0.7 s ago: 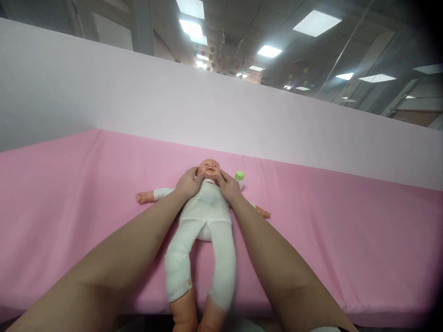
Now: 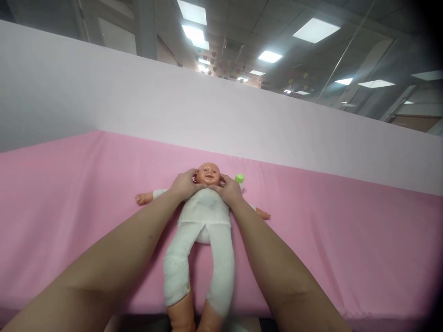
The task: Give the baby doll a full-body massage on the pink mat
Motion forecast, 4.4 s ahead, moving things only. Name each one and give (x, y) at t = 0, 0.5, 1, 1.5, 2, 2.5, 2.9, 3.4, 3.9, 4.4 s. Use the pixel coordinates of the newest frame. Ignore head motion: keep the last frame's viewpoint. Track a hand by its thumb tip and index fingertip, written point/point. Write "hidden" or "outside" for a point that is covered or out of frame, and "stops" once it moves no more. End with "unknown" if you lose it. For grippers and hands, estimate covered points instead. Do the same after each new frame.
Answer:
left hand: (206, 186)/(200, 172) (206, 181)/(202, 171) (202, 175)/(200, 170) (207, 179)/(202, 172) (199, 173)/(199, 173) (207, 179)/(199, 175) (205, 178)/(200, 175) (202, 174)/(201, 175) (202, 175)/(199, 173) (197, 171)/(198, 174)
right hand: (210, 187)/(217, 175) (212, 183)/(217, 174) (219, 177)/(218, 173) (210, 180)/(218, 174) (217, 177)/(218, 174) (210, 180)/(217, 173) (210, 180)/(218, 173) (217, 176)/(217, 173) (213, 178)/(216, 172) (220, 179)/(217, 174)

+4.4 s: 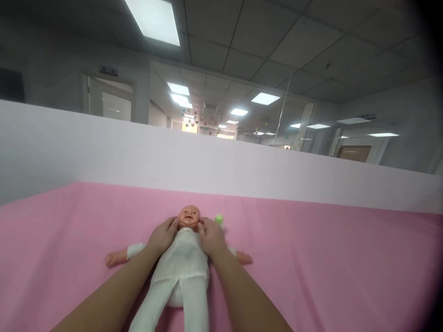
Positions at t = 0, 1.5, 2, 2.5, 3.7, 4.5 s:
right hand: (201, 224)/(198, 219) (212, 233)/(214, 214) (212, 232)/(214, 215) (211, 232)/(215, 217) (162, 273)/(169, 232) (161, 277)/(167, 233)

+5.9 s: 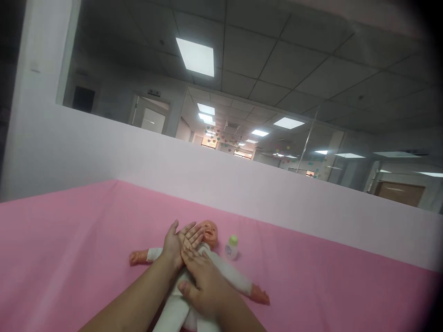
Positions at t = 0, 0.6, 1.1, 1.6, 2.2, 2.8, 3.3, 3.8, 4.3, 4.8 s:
baby doll with white cloth body: (194, 290) (194, 290) (194, 290) (194, 290) (194, 290) (201, 290) stops
left hand: (182, 220)/(195, 222) (191, 227)/(207, 232) (188, 227)/(205, 231) (191, 225)/(204, 229) (195, 223)/(209, 227) (201, 230)/(203, 235) (196, 259)/(202, 251) (197, 258)/(202, 248) (202, 304)/(220, 287) (201, 268)/(206, 249)
right hand: (177, 287)/(181, 248) (187, 277)/(194, 247) (182, 295)/(190, 252) (187, 273)/(195, 245) (177, 289)/(190, 240) (197, 263)/(193, 260) (206, 298)/(198, 279) (196, 315)/(192, 276) (223, 269)/(216, 251) (225, 278)/(217, 254)

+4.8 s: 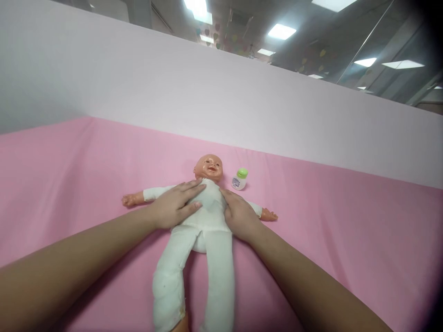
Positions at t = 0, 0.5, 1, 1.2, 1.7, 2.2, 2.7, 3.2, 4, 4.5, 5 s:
baby doll with white cloth body: (202, 219) (201, 218) (202, 218) (204, 218) (203, 219) (201, 219) (201, 211) (203, 217) (197, 226) (199, 225) (199, 220)
left hand: (201, 204)/(206, 185) (197, 193)/(201, 182) (198, 195)/(199, 183) (198, 199)/(201, 186) (206, 223)/(219, 206) (198, 196)/(201, 181) (198, 194)/(200, 180) (204, 223)/(214, 202) (196, 191)/(198, 192) (190, 191)/(191, 192) (153, 185)/(148, 179)
right hand: (229, 208)/(218, 188) (193, 279)/(178, 248) (217, 203)/(213, 186) (225, 199)/(218, 186) (225, 201)/(218, 188) (200, 249)/(190, 220) (205, 224)/(199, 198) (218, 201)/(217, 188) (193, 260)/(184, 233) (219, 204)/(217, 194) (254, 209)/(257, 195)

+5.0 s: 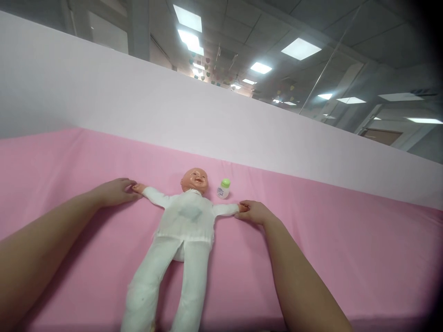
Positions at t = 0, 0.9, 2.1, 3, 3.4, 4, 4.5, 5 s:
left hand: (143, 196)/(139, 190) (148, 185)/(149, 183) (145, 184)/(144, 185) (147, 189)/(148, 182) (147, 184)/(143, 186) (145, 188)/(147, 182) (146, 183)/(146, 186) (145, 188)/(148, 184)
right hand: (236, 217)/(240, 205) (238, 202)/(236, 206) (241, 207)/(240, 205) (243, 208)/(241, 202) (239, 204)/(244, 208) (240, 207)/(240, 205) (239, 203)/(241, 209) (241, 207)/(239, 202)

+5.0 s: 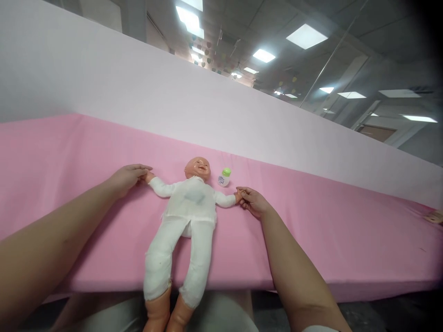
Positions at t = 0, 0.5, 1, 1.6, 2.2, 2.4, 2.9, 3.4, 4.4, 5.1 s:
right hand: (240, 193)/(238, 190) (240, 192)/(239, 187) (240, 192)/(240, 191) (240, 192)/(239, 190) (237, 189)/(242, 195) (240, 189)/(240, 193) (239, 193)/(242, 192) (241, 188)/(242, 192) (241, 188)/(246, 194) (244, 187)/(242, 185)

